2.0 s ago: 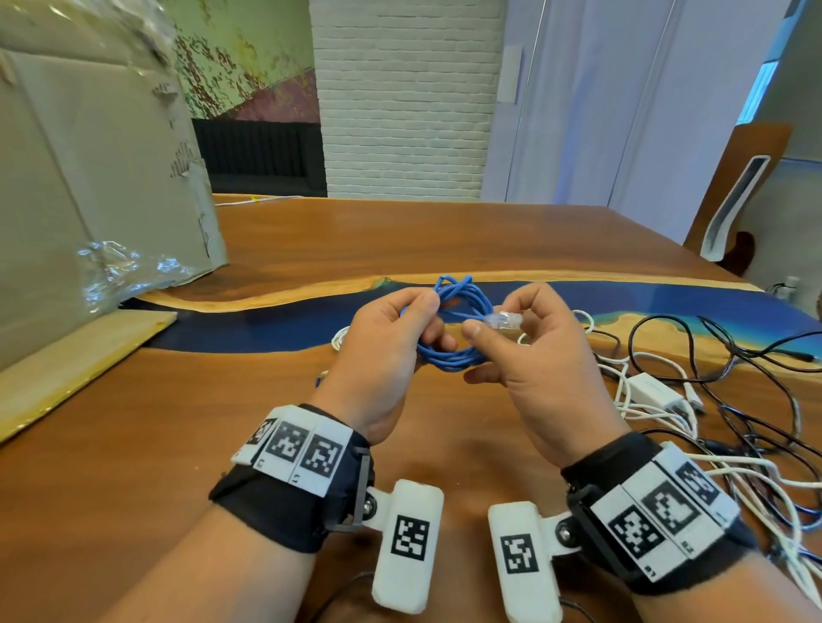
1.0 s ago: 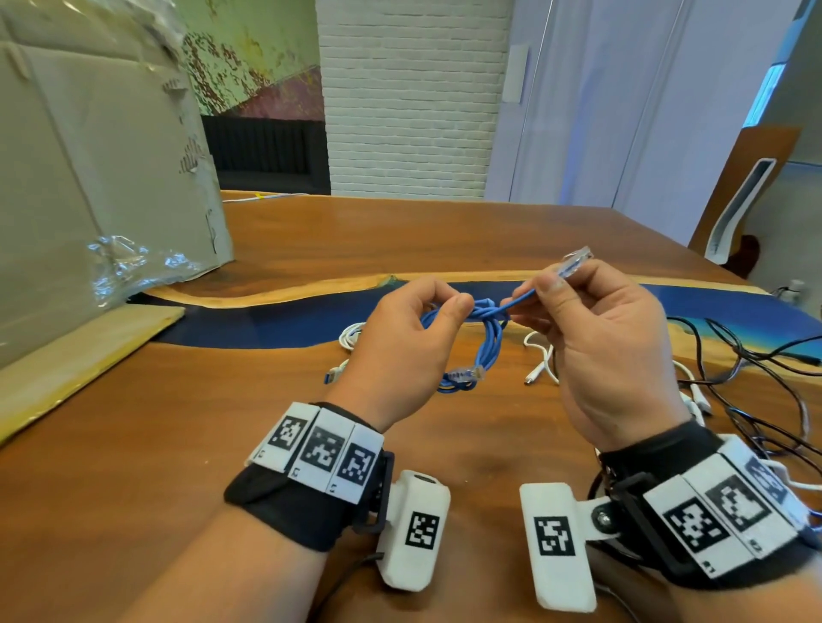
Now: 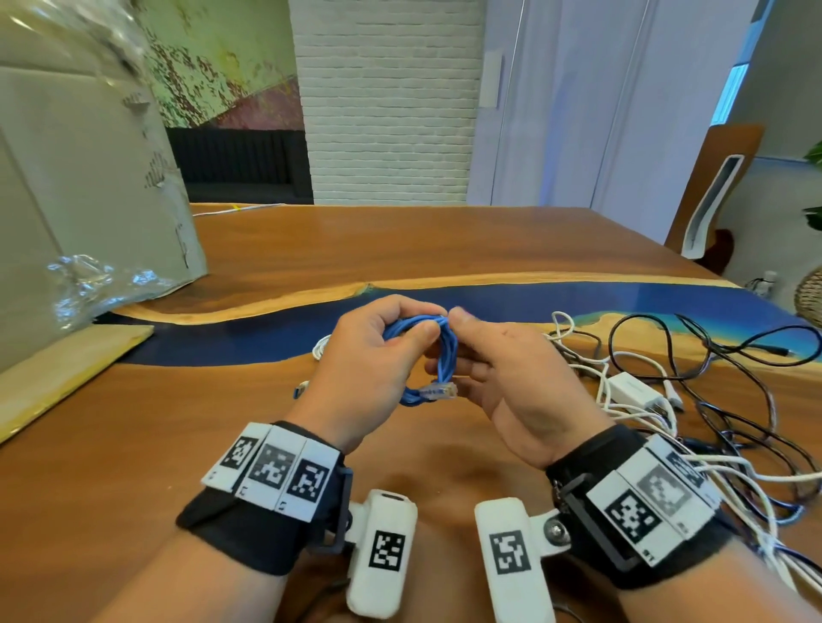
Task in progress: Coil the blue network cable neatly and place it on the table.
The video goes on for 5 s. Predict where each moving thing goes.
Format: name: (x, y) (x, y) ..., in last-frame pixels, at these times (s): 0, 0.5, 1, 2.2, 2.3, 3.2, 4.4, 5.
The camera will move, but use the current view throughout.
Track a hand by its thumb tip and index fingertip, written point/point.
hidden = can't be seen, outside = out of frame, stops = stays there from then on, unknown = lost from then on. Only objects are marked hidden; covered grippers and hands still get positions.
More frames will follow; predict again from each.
blue network cable: (432, 360) (427, 362) (424, 367) (425, 353) (411, 360) (277, 374) (410, 335) (407, 341)
left hand: (430, 322)/(445, 316) (431, 330)/(451, 319) (430, 334)/(449, 327) (406, 343)/(418, 320) (395, 345)/(407, 324) (265, 348)/(265, 343) (392, 301)/(421, 277) (405, 302)/(424, 288)
right hand: (452, 318)/(424, 336) (437, 350)/(418, 345) (434, 391)/(417, 342) (449, 347)/(443, 327) (449, 344)/(445, 319) (474, 314)/(472, 292) (443, 320)/(431, 315) (418, 345)/(403, 336)

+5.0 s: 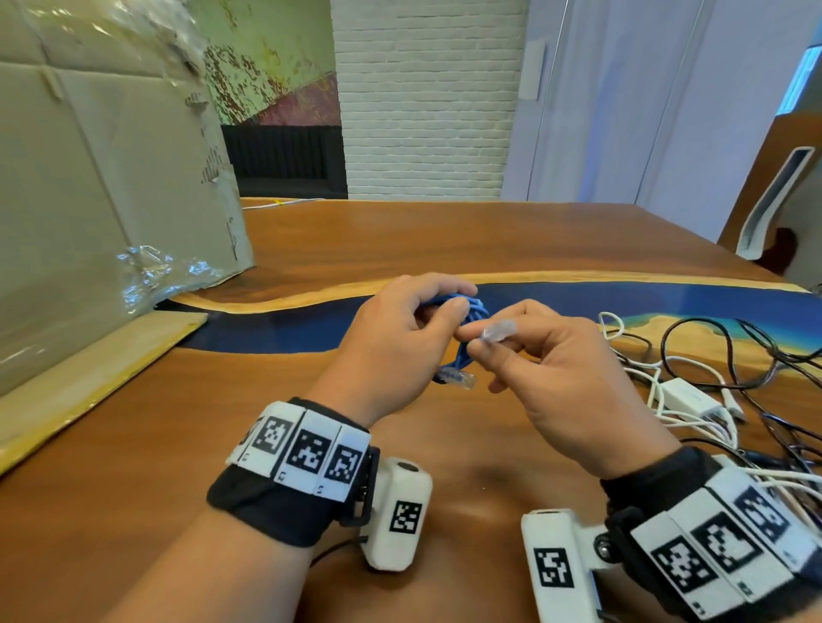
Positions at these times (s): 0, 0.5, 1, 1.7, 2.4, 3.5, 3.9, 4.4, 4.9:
blue network cable: (460, 337) (463, 344) (463, 348) (464, 353) (468, 350) (493, 319) (490, 328) (485, 329) (394, 290)
left hand: (458, 298)/(476, 284) (466, 296)/(470, 320) (459, 299)/(461, 323) (467, 306)/(473, 322) (455, 309)/(460, 304) (509, 338)/(491, 345) (496, 363)/(486, 340) (442, 319)/(427, 303) (362, 290)/(362, 275)
right hand: (472, 342)/(457, 332) (533, 304)/(531, 297) (493, 341)/(466, 328) (474, 365)/(451, 328) (466, 362)/(464, 317) (514, 329)/(496, 319) (498, 352)/(480, 319) (489, 347)/(483, 314) (509, 330)/(507, 296)

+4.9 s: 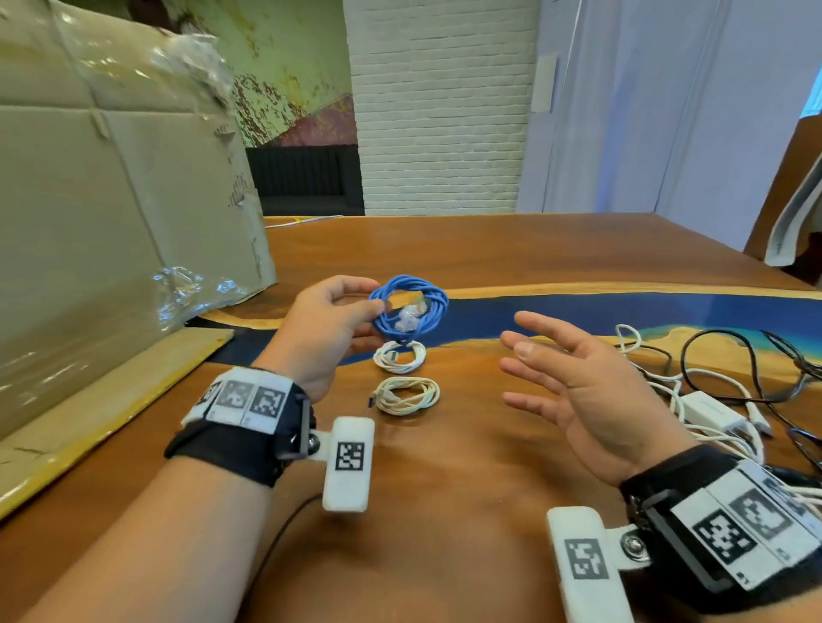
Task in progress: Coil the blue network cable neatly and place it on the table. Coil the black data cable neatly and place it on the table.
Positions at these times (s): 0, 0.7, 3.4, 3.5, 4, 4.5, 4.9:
blue network cable: (408, 306) (332, 367) stops
black data cable: (758, 383) (758, 383) (743, 101) (629, 176) (558, 328) (602, 366) (617, 373)
left hand: (378, 306)/(378, 292) (320, 347)/(327, 333) (444, 346)/(442, 298) (465, 296)/(444, 228) (452, 320)/(469, 353) (404, 305)/(420, 322) (371, 281)/(392, 306)
right hand: (520, 344)/(518, 311) (536, 319)/(524, 292) (725, 122)/(705, 116) (625, 196)/(607, 190) (558, 327)/(549, 301) (584, 323)/(565, 312) (649, 290)/(628, 265)

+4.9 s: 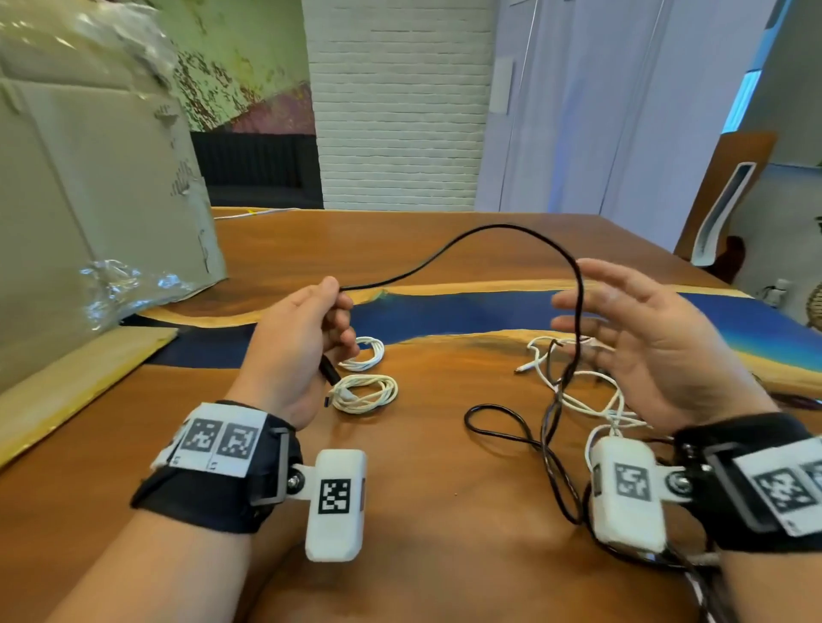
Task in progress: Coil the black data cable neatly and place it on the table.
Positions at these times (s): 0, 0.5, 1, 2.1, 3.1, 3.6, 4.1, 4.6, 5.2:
black data cable: (565, 366) (497, 395) (409, 360) (678, 268) (641, 258) (721, 270) (657, 315) (604, 323) (780, 371)
tangle of white cables with adapter: (591, 392) (591, 392) (591, 392) (591, 392) outside hidden hidden hidden hidden
left hand: (328, 278)/(350, 303) (503, 424)/(486, 388) (412, 341)/(413, 377) (548, 236)/(580, 250) (575, 195)/(574, 226) (627, 167)/(654, 192) (628, 218)/(596, 259) (558, 288)/(539, 307) outside/(786, 303)
right hand: (593, 288)/(576, 264) (508, 345)/(475, 349) (585, 326)/(570, 287) outside/(755, 137) outside outside (763, 266)/(696, 279) outside (704, 264)/(710, 237)

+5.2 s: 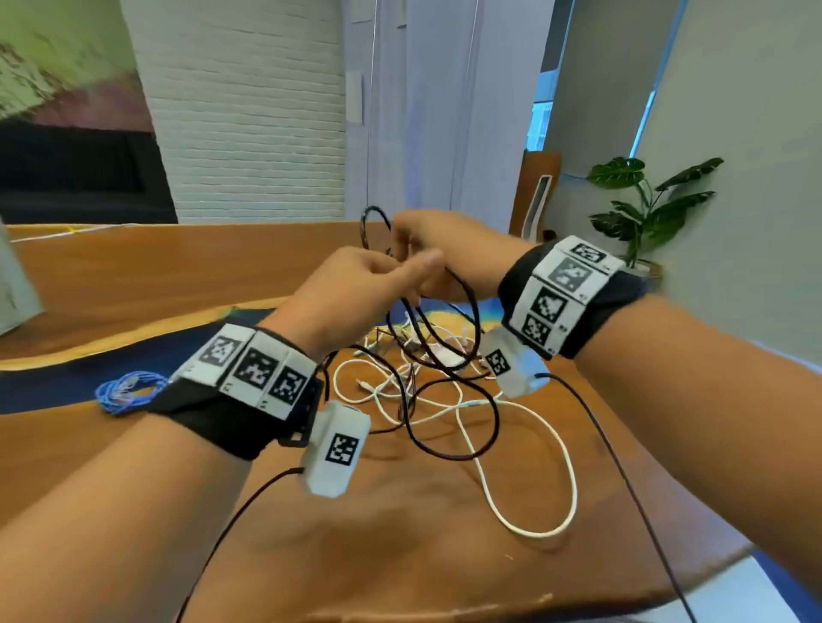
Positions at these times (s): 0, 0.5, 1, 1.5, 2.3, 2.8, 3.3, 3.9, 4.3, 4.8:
black data cable: (430, 340) (297, 270) (364, 373) (359, 367) (342, 382) (332, 390) (296, 376) (273, 389) (310, 385) (312, 394)
left hand: (443, 245)/(423, 304) (257, 244)/(234, 275) (358, 372)/(326, 374) (389, 378)/(378, 352) (287, 322)/(294, 351) (252, 328)/(273, 327) (225, 279)/(252, 271) (155, 297)/(180, 294) (274, 353)/(266, 302) (280, 298)/(279, 316)
right hand: (405, 280)/(405, 264) (506, 132)/(512, 158) (446, 248)/(433, 236) (388, 251)/(372, 251) (409, 292)/(408, 303) (530, 195)/(520, 200) (433, 339)/(398, 313) (354, 335)/(347, 351) (381, 277)/(369, 281) (349, 308)/(344, 337)

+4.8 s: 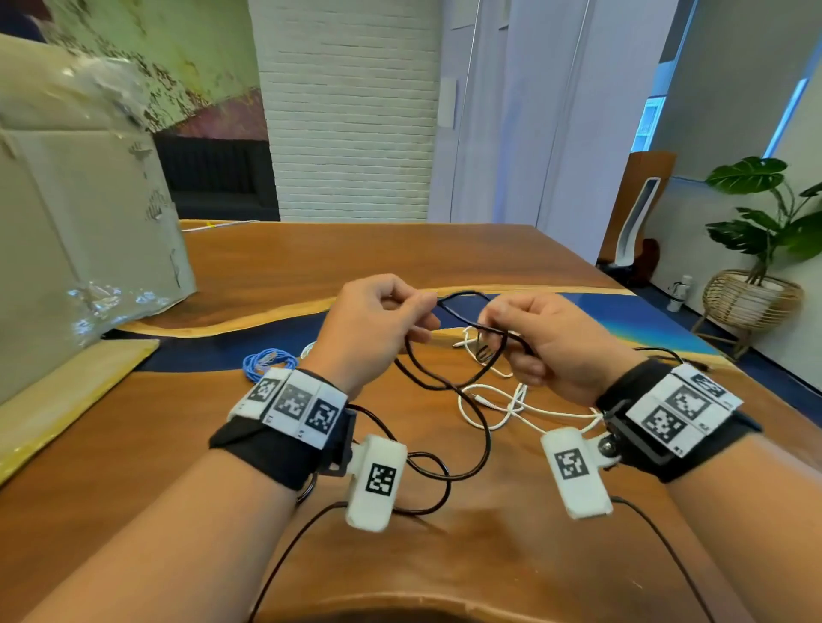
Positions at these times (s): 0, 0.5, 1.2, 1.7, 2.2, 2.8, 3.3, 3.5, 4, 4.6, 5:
black data cable: (450, 385) (455, 394) (451, 396) (460, 402) (433, 404) (427, 417) (426, 424) (421, 416) (430, 413) (421, 432) (413, 429)
left hand: (426, 292)/(422, 308) (446, 345)/(461, 321) (370, 292)/(390, 290) (452, 351)/(477, 349) (348, 266)/(362, 288) (430, 295)/(423, 333) (276, 205)/(297, 217) (265, 161)/(287, 175) (410, 172)/(422, 184) (351, 143)/(366, 159) (330, 184)/(344, 203)
right hand: (489, 306)/(483, 333) (501, 306)/(496, 330) (527, 308)/(520, 330) (503, 317)/(493, 342) (537, 308)/(518, 315) (476, 316)/(461, 314) (536, 294)/(537, 302) (556, 315)/(553, 321) (469, 355)/(449, 302) (476, 405)/(465, 400) (620, 172)/(591, 189)

